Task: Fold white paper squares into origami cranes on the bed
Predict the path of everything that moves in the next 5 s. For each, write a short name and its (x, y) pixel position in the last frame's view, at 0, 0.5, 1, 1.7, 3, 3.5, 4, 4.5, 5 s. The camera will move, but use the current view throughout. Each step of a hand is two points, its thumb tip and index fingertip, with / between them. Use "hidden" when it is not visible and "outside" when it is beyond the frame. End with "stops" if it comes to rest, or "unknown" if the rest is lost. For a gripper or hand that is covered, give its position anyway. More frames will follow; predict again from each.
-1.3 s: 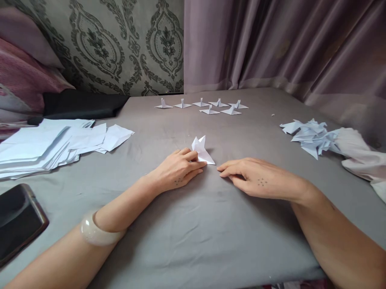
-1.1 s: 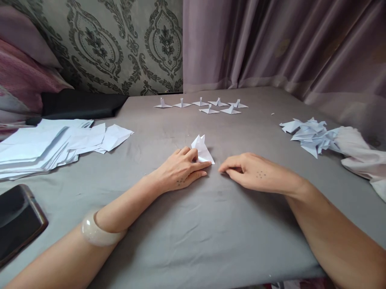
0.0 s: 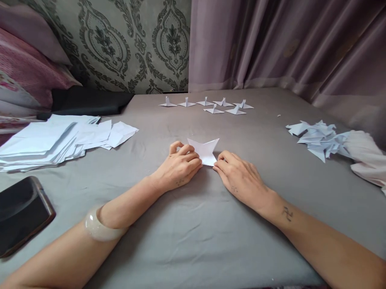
left hand: (200, 164)/(199, 168) (206, 159)/(206, 153) (206, 159)/(202, 159) (206, 159)/(202, 158) (204, 159)/(200, 162) (203, 159)/(200, 162) (204, 161)/(199, 160) (200, 155)/(200, 147) (203, 166)/(204, 166)
right hand: (219, 167)/(219, 172) (217, 164)/(215, 165) (223, 168)/(213, 169) (228, 166)/(226, 170) (226, 162)/(224, 168) (220, 161)/(224, 165) (220, 167)/(208, 168) (221, 169)/(207, 167) (223, 170)/(213, 173)

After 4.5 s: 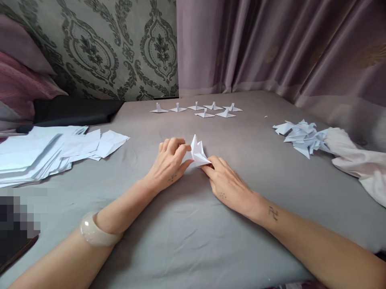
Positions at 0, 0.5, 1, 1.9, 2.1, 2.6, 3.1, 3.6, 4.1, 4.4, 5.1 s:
left hand: (193, 159)/(192, 152) (196, 170)/(197, 171) (195, 173)/(198, 174) (194, 174)/(206, 169) (194, 173)/(206, 169) (187, 160)/(195, 153) (188, 155)/(190, 156) (187, 150)/(187, 153) (195, 155)/(188, 142) (196, 161)/(186, 135) (198, 162)/(200, 158)
right hand: (213, 173)/(200, 171) (215, 174)/(206, 177) (220, 174)/(207, 174) (227, 176)/(213, 180) (226, 170)/(215, 173) (211, 165)/(206, 163) (216, 157)/(211, 154) (208, 158)/(212, 151) (210, 156)/(206, 150) (211, 155)/(207, 150) (208, 158)/(206, 156)

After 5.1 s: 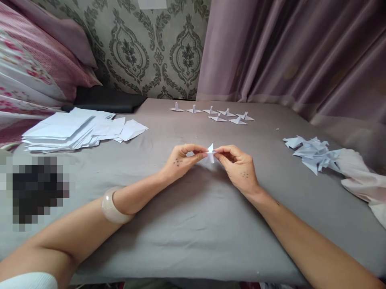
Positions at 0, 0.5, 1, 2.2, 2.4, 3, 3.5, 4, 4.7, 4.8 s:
right hand: (217, 154)/(215, 153) (215, 156)/(215, 156) (212, 160)/(210, 158) (214, 156)/(216, 157) (215, 155)/(220, 154) (216, 156)/(223, 141) (214, 154)/(214, 156) stops

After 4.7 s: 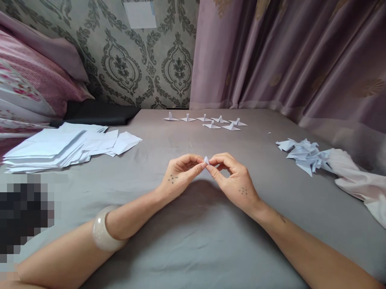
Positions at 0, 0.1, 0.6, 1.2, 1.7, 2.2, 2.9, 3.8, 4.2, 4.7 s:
partly folded white paper crane: (206, 162) (206, 163) (205, 169) (203, 174) (203, 176) (201, 174) (202, 181) (200, 183) (200, 186) (207, 168)
left hand: (207, 166)/(205, 166) (206, 166)/(205, 165) (207, 167)/(206, 166) (208, 168)/(205, 169) (207, 168)/(204, 169) (206, 165)/(198, 158) (207, 168)/(205, 170) (205, 167)/(197, 174) (200, 162)/(193, 169) (207, 171)/(205, 173)
right hand: (209, 167)/(209, 167) (209, 167)/(209, 167) (209, 167)/(208, 169) (208, 168)/(208, 172) (207, 168)/(207, 172) (203, 169)/(205, 166) (200, 177)/(201, 179) (196, 181)/(199, 183) (197, 186)/(200, 188) (208, 166)/(205, 168)

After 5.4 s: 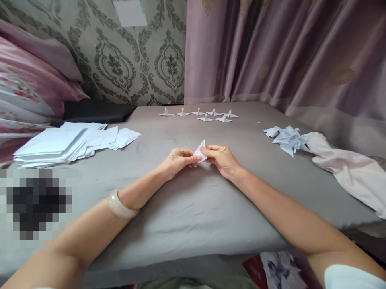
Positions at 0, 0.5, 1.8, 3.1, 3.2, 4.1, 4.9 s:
partly folded white paper crane: (201, 152) (198, 149) (193, 154) (194, 152) (193, 152) (194, 152) (195, 139)
left hand: (203, 159)/(200, 162) (196, 150)/(196, 154) (190, 150)/(190, 153) (186, 154)/(193, 157) (185, 155)/(192, 157) (191, 151)/(189, 152) (195, 143)/(194, 138)
right hand: (199, 148)/(198, 155) (201, 152)/(200, 150) (199, 150)/(198, 155) (203, 153)/(194, 153) (205, 154)/(195, 154) (207, 152)/(197, 154) (199, 140)/(199, 140)

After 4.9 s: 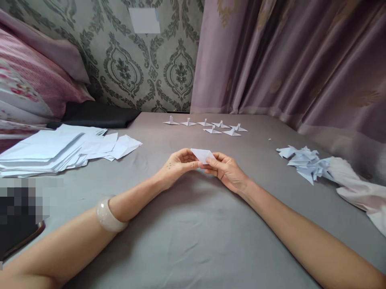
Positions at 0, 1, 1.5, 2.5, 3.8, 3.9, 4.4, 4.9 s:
partly folded white paper crane: (203, 157) (199, 172) stops
left hand: (203, 162)/(201, 155) (189, 174)/(198, 173) (194, 174)/(197, 173) (197, 167)/(194, 171) (191, 175)/(201, 174) (190, 176)/(202, 174) (189, 177)/(202, 175) (186, 174)/(202, 178)
right hand: (208, 159)/(207, 158) (210, 177)/(200, 174) (206, 178)/(202, 175) (205, 168)/(207, 174) (213, 178)/(199, 175) stops

